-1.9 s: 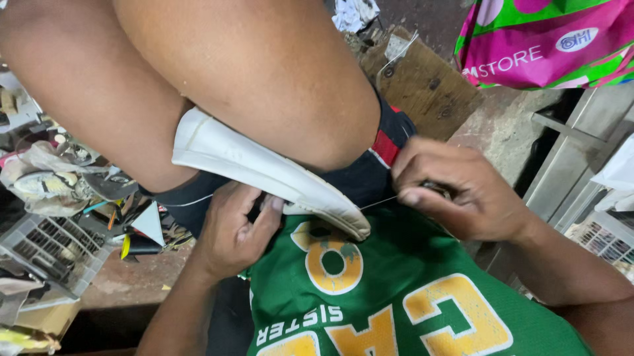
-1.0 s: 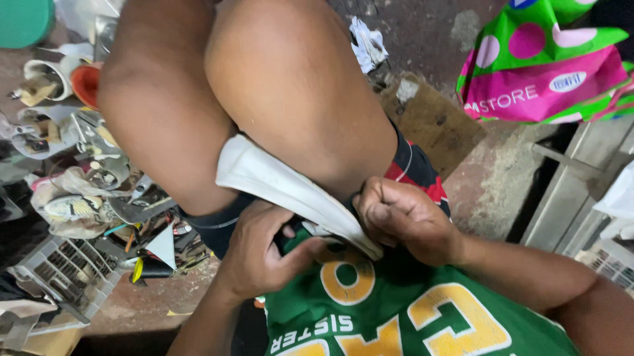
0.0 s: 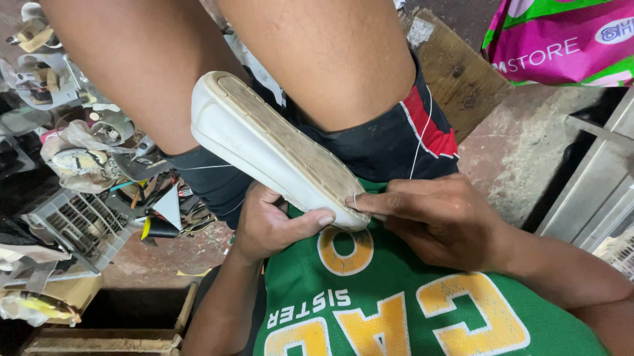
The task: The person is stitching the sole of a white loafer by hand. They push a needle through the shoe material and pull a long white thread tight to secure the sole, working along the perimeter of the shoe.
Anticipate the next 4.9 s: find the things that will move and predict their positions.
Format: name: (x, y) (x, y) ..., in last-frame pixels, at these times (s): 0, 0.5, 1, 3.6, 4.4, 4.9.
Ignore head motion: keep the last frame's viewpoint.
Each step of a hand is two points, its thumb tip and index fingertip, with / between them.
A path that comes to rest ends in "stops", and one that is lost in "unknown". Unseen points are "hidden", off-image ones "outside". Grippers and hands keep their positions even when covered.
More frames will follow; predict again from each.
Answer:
white loafer: (279, 153) (279, 153) (284, 148) hidden (295, 153) (290, 155)
stitching awl needle: (374, 211) (386, 202) (397, 195) hidden (411, 174) (474, 178)
long white thread: (422, 133) (422, 133) (274, 190) hidden (387, 183) (411, 199)
left hand: (328, 217)/(329, 191) (352, 208)/(342, 193) (251, 187)/(252, 190) unknown
right hand: (384, 225)/(358, 199) (393, 222)/(366, 194) (389, 200)/(376, 185) (385, 207)/(415, 196) (393, 184)/(417, 180) (445, 197)/(459, 203)

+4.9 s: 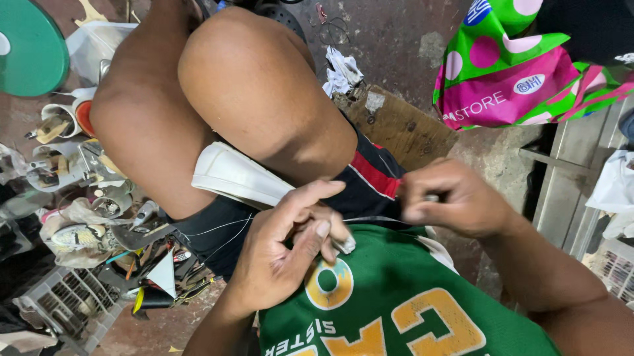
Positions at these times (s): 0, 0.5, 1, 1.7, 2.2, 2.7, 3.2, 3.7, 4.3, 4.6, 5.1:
stitching awl needle: (428, 198) (369, 202) (367, 206) (364, 211) (365, 218) (362, 220) (368, 213) (381, 179) (346, 191) (374, 192) (329, 234)
long white thread: (371, 219) (343, 215) (361, 175) (252, 219) (201, 222) (348, 218) (348, 215) (358, 158) (359, 159) (331, 197) (375, 166)
left hand: (328, 223)/(337, 182) (369, 250)/(344, 159) (366, 240)/(339, 156) (216, 224)/(198, 261) (271, 221)/(272, 204) (292, 218)/(264, 238) (280, 217)/(259, 242) (288, 229)/(295, 214) (298, 244)/(300, 219) (308, 239)/(308, 225) (299, 246)/(300, 224)
right hand: (406, 217)/(422, 222) (357, 204)/(359, 194) (393, 209)/(376, 183) (332, 240)/(328, 200) (337, 242)/(332, 204) (338, 250)/(330, 206) (344, 244)/(334, 189) (374, 193)/(378, 209) (348, 198)/(346, 220) (364, 200)/(346, 193) (349, 245)/(327, 227)

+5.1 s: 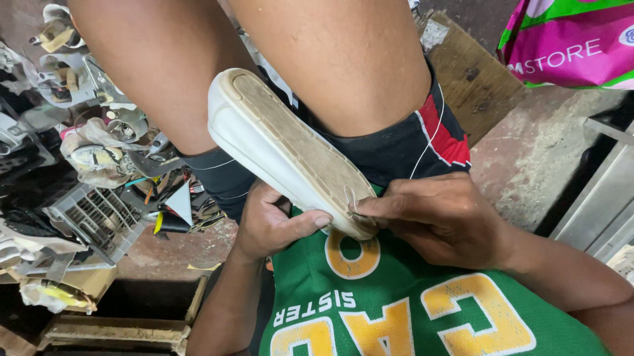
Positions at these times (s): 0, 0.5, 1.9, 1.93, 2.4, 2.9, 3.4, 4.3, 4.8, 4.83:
white loafer: (290, 156) (292, 150) (294, 145) (296, 144) (300, 143) (294, 143) (287, 139) (288, 142) (288, 148) (289, 150)
stitching awl needle: (362, 213) (367, 205) (417, 179) (416, 177) (426, 175) (422, 169) (392, 184) (368, 182) (382, 177) (383, 177)
long white thread: (430, 138) (430, 138) (242, 177) (242, 178) (270, 200) (257, 192) (366, 174) (364, 171) (376, 179) (378, 178)
left hand: (322, 220)/(325, 193) (341, 212)/(334, 187) (157, 178)/(162, 182) (167, 180)/(169, 181) (219, 183)/(236, 187) (182, 189)/(206, 202) (308, 177)/(320, 176) (311, 192)/(332, 178) (315, 190)/(329, 175) (316, 190)/(326, 176)
right hand: (383, 227)/(362, 207) (399, 217)/(367, 193) (410, 184)/(390, 175) (412, 183)/(392, 174) (416, 179)/(397, 174) (414, 175)/(394, 169) (398, 190)/(384, 175) (391, 193)/(380, 176) (384, 187)/(429, 181) (385, 187)/(432, 180)

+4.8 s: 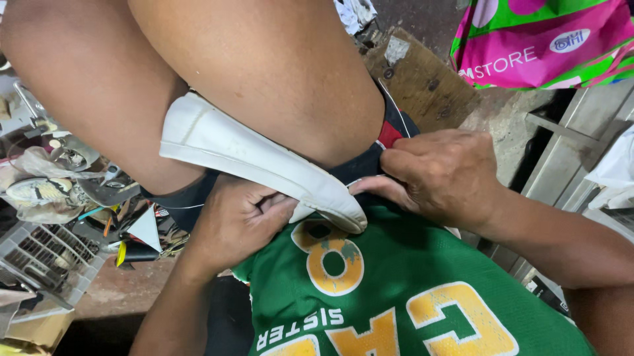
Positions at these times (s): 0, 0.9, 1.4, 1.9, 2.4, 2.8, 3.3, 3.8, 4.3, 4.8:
white loafer: (262, 160) (264, 147) (261, 146) (260, 148) (263, 152) (265, 163) (257, 157) (254, 153) (267, 155) (272, 149)
stitching awl needle: (358, 182) (381, 171) (372, 175) (401, 185) (439, 162) (439, 159) (411, 192) (398, 190) (388, 189) (379, 187)
long white thread: (353, 183) (368, 171) (371, 178) (368, 193) (376, 184) (373, 183) (355, 218) (382, 119) (365, 180) (236, 188)
left hand: (292, 199)/(302, 184) (366, 193)/(359, 177) (364, 183)/(355, 165) (355, 193)/(347, 183) (331, 199)/(329, 195) (328, 221)/(335, 194) (365, 232)/(344, 146) (372, 230)/(334, 131) (296, 222)/(304, 193) (181, 184)/(166, 231)
right hand: (361, 191)/(405, 181) (384, 175)/(406, 167) (384, 179)/(411, 176) (389, 202)/(398, 183) (414, 176)/(421, 179) (419, 177)/(426, 182) (380, 212)/(376, 205) (529, 13)/(516, 11) (397, 180)/(368, 158) (341, 214)/(338, 169)

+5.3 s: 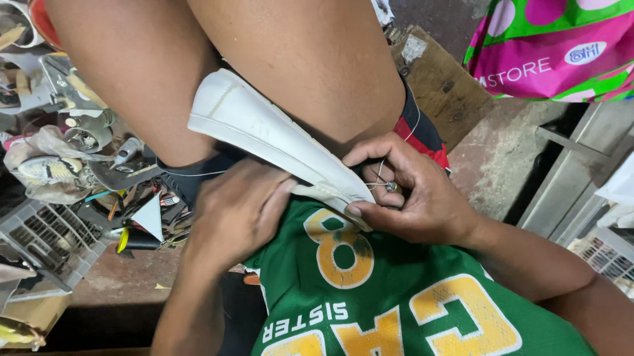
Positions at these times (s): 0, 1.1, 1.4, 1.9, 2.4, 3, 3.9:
white loafer: (281, 145) (279, 160) (281, 170) (279, 158) (271, 157) (273, 156) (270, 152)
stitching awl needle: (390, 186) (447, 150) (390, 173) (385, 154) (369, 206) (369, 204) hidden
long white thread: (198, 174) (395, 188) (415, 134) (368, 183) (413, 137) stops
left hand: (274, 182)/(278, 168) (292, 195)/(304, 177) (304, 214)/(317, 190) (339, 211)/(330, 190) (311, 216)/(314, 196) (334, 211)/(320, 187) (324, 214)/(320, 194)
right hand: (354, 210)/(346, 164) (439, 170)/(434, 184) (382, 192)/(387, 204) (401, 162)/(378, 191) (381, 213)/(358, 191) (381, 211)/(355, 189) (384, 208)/(357, 185)

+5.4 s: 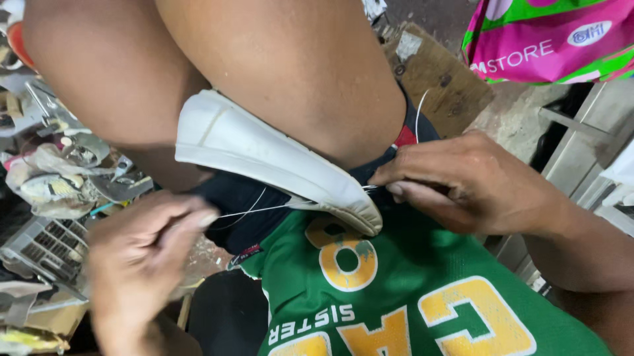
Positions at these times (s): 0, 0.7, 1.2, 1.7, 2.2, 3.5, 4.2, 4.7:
white loafer: (279, 160) (270, 150) (270, 143) (270, 144) (276, 149) (261, 140) (268, 149) (261, 145)
stitching awl needle: (411, 184) (387, 186) (357, 181) (356, 181) hidden (398, 191) (378, 181) hidden
long white thread: (253, 211) (356, 184) (349, 180) (404, 122) (408, 117) (407, 122) (367, 210) (371, 141)
left hand: (209, 212)/(202, 204) (290, 180)/(296, 170) (301, 183)/(307, 180) (303, 188)/(311, 176) (311, 193)/(317, 175) (346, 192)/(343, 181) (387, 229)/(373, 124) (390, 220)/(352, 113)
right hand: (404, 192)/(381, 178) (388, 191)/(368, 174) (375, 193)/(360, 175) (375, 189)/(362, 175) (360, 186)/(403, 185) (365, 224)/(363, 170) (365, 177)/(371, 165) (443, 150)/(427, 124)

